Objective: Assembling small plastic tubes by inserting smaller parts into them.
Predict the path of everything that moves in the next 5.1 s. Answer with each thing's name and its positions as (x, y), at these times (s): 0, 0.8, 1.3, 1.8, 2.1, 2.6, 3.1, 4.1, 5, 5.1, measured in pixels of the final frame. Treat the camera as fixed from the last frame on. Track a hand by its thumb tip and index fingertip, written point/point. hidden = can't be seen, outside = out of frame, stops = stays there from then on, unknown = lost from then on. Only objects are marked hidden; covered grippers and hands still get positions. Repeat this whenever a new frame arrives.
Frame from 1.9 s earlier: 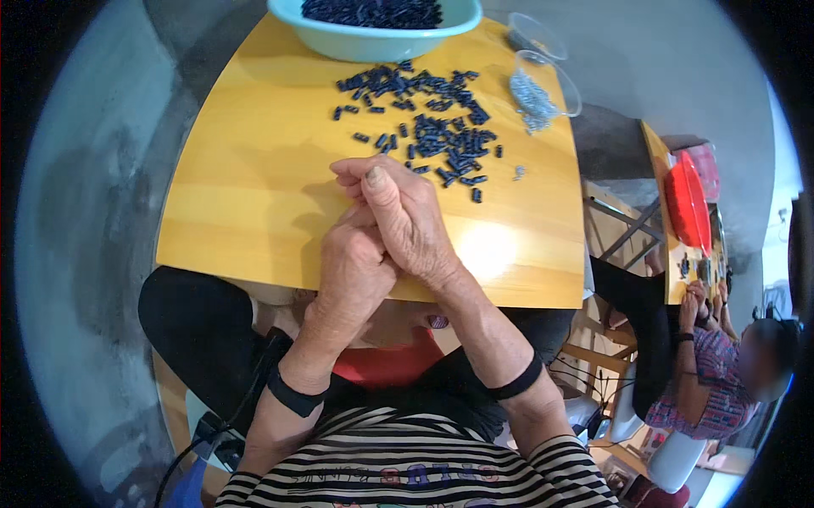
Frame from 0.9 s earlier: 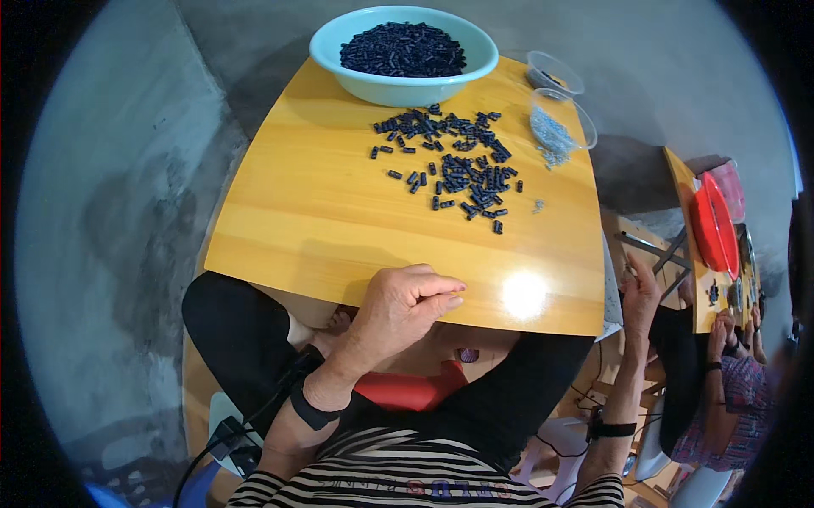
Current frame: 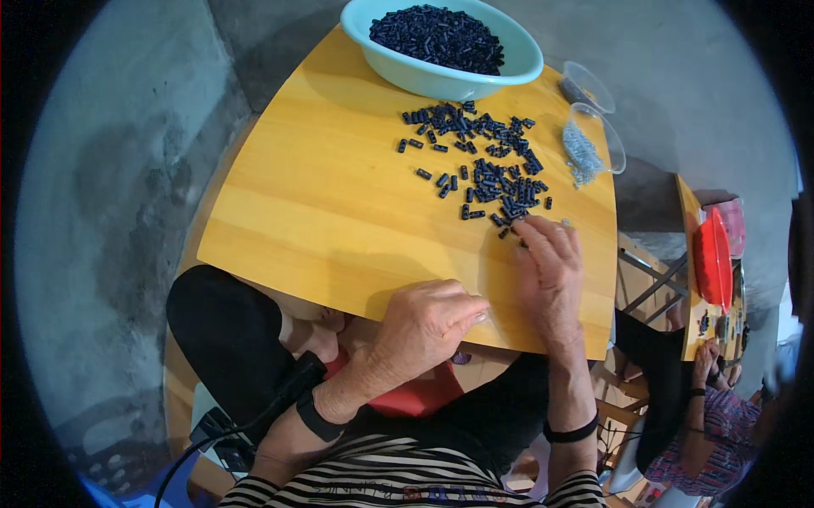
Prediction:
black plastic tube: (477, 215) (477, 215) (487, 219) (496, 223) (487, 278) (483, 298) (472, 313) (473, 327) (466, 322) (467, 322)
short black plastic cap: (504, 232) (502, 235) (507, 248) stops
tiny pale blue insert: hidden hidden hidden hidden hidden hidden (488, 306) (478, 322) hidden hidden
right hand: (523, 253)/(519, 229) (511, 240)/(510, 230) (514, 256)/(513, 244) (575, 271)/(577, 260) (565, 232)/(565, 229) (552, 265)/(545, 270) (500, 292)/(485, 279) (489, 305)/(466, 292) (477, 299)/(457, 282) (479, 297)/(459, 281)

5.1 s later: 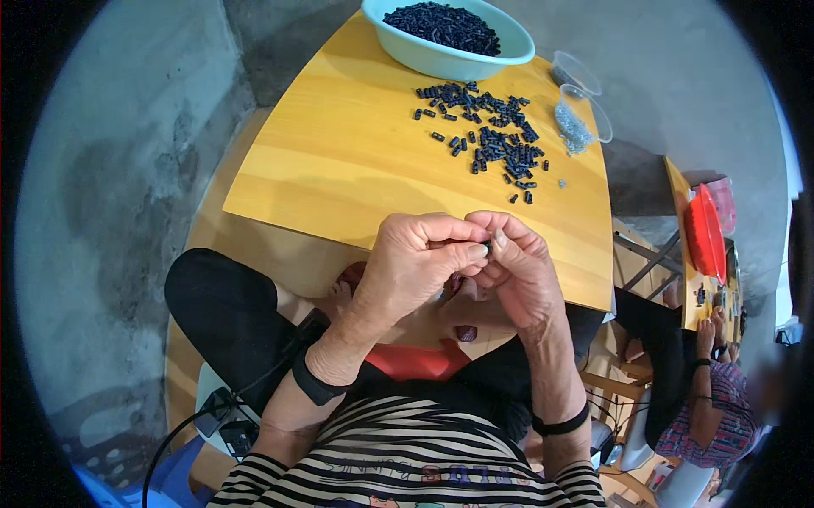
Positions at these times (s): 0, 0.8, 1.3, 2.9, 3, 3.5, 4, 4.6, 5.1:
black plastic tube: (487, 248) hidden hidden (493, 248) (493, 249) (479, 231) (464, 219) (478, 229) (489, 242)
short black plastic cap: (514, 198) (514, 198) (514, 198) (514, 198) (514, 198) (514, 198) (514, 198) (521, 210) (507, 233)
tiny pale blue insert: hidden hidden hidden (494, 245) (494, 246) (481, 230) (466, 218) (479, 227) (490, 241)
left hand: (480, 252)/(483, 239) (481, 247)/(486, 237) (481, 253)/(486, 247) (490, 259)/(490, 251) (490, 259)/(490, 251) (477, 239)/(478, 231) (464, 225)/(463, 219) (474, 239)/(475, 232) (483, 250)/(484, 240)
right hand: (495, 228)/(476, 218) (495, 251)/(496, 235) (492, 263)/(489, 241) (504, 246)/(496, 236) (500, 246)/(494, 237) (540, 226)/(535, 217) (532, 217)/(532, 202) (523, 211)/(518, 201) (519, 232)/(507, 218)

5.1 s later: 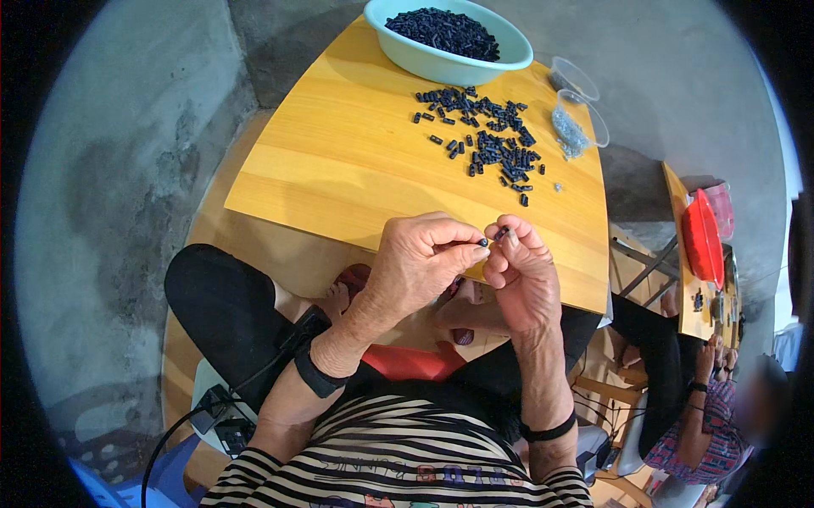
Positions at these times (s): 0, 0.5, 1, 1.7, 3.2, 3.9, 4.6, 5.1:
black plastic tube: (483, 243) (487, 245) (488, 247) (490, 249) (493, 256) (493, 253) (496, 252) (496, 259)
short black plastic cap: (501, 234) (495, 238) (493, 240) (497, 240) (498, 253) (495, 252) (501, 254) (501, 258)
left hand: (477, 250)/(479, 240) (483, 255)/(483, 244) (482, 256)/(481, 246) (485, 259)/(484, 249) (495, 267)/(494, 267) (491, 264)/(491, 262) stops
right hand: (513, 233)/(501, 219) (505, 238)/(495, 225) (502, 239)/(493, 228) (503, 240)/(496, 230) (497, 252)/(497, 241) (496, 252)/(497, 241) (512, 256)/(495, 239) (511, 249)/(495, 233)

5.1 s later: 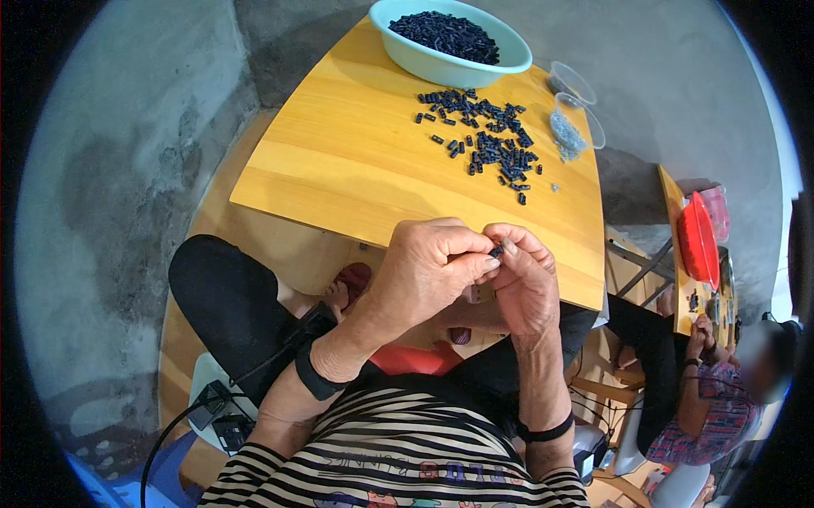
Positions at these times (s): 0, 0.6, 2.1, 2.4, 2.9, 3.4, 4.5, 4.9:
black plastic tube: (495, 253) (496, 252) hidden hidden hidden (474, 219) hidden hidden
left hand: (488, 262)/(490, 253) (492, 262)/(493, 254) (487, 228)/(483, 218) (482, 227)/(476, 218) (478, 230)/(472, 215) (478, 229)/(471, 216) (477, 226)/(471, 215) (472, 221)/(464, 209)
right hand: (509, 243)/(494, 228) (511, 243)/(501, 237) (488, 213)/(485, 210) (481, 212)/(479, 213) (479, 213)/(478, 215) (480, 212)/(478, 213) (462, 149)/(443, 156) (454, 161)/(429, 168)

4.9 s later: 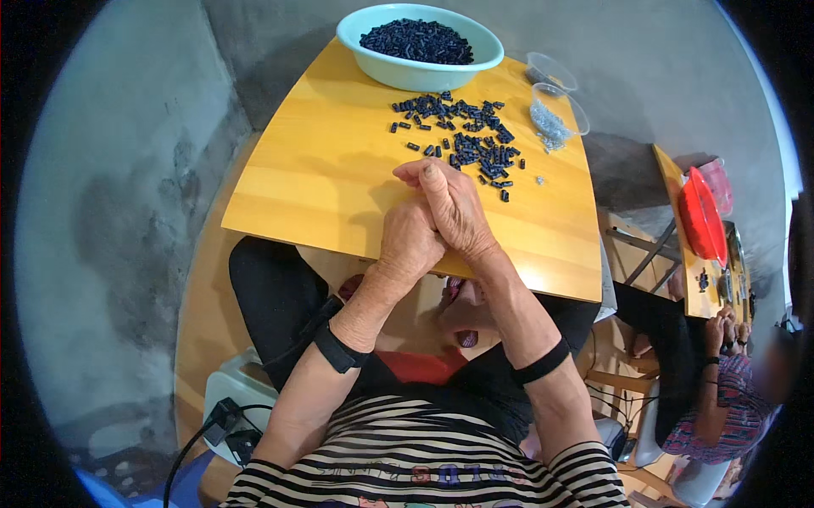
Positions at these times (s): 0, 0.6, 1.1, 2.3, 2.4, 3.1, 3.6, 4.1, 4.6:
right hand: (424, 166)/(406, 176) (419, 165)/(403, 174) (486, 122)/(435, 143) (430, 143)/(407, 163) (450, 123)/(413, 152) (422, 147)/(404, 163) (446, 234)/(450, 203) (448, 234)/(450, 206) (554, 240)/(561, 219)

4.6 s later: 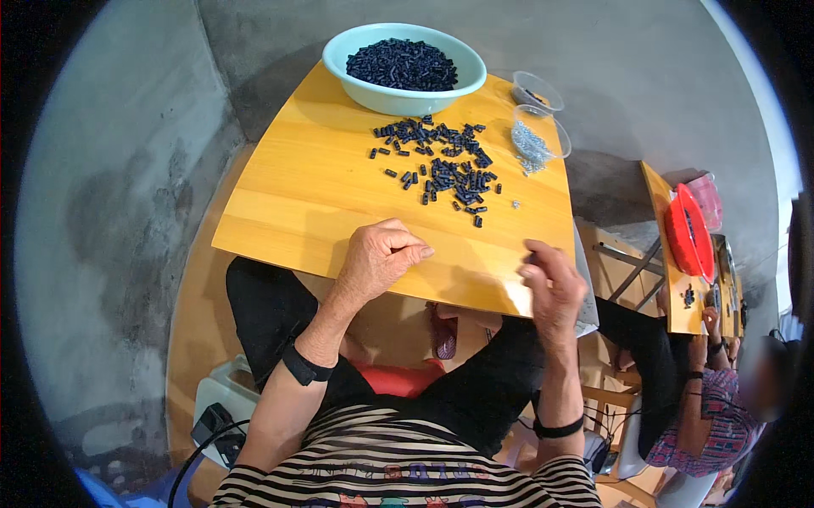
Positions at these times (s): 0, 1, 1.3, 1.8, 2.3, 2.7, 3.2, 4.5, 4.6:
black plastic tube: (457, 206) (457, 206) (457, 206) (457, 206) (457, 206) (457, 206) (457, 206) (420, 262) (421, 263)
short black plastic cap: hidden hidden hidden hidden hidden hidden (465, 236) (457, 252) (457, 252)
left hand: (427, 253)/(420, 250) (423, 252)/(420, 249) (421, 247)/(418, 246) (426, 253)/(421, 250) (428, 253)/(423, 250) (428, 255)/(424, 252) (425, 237)/(421, 230) (416, 269)/(421, 258) (417, 270)/(422, 259)
right hand: (525, 266)/(533, 246) (610, 289)/(611, 280) (605, 276)/(604, 271) (593, 277)/(598, 270) (546, 221)/(544, 205) (467, 208)/(467, 203) (468, 239)/(471, 236) (462, 256)/(461, 249) (462, 256)/(461, 250)

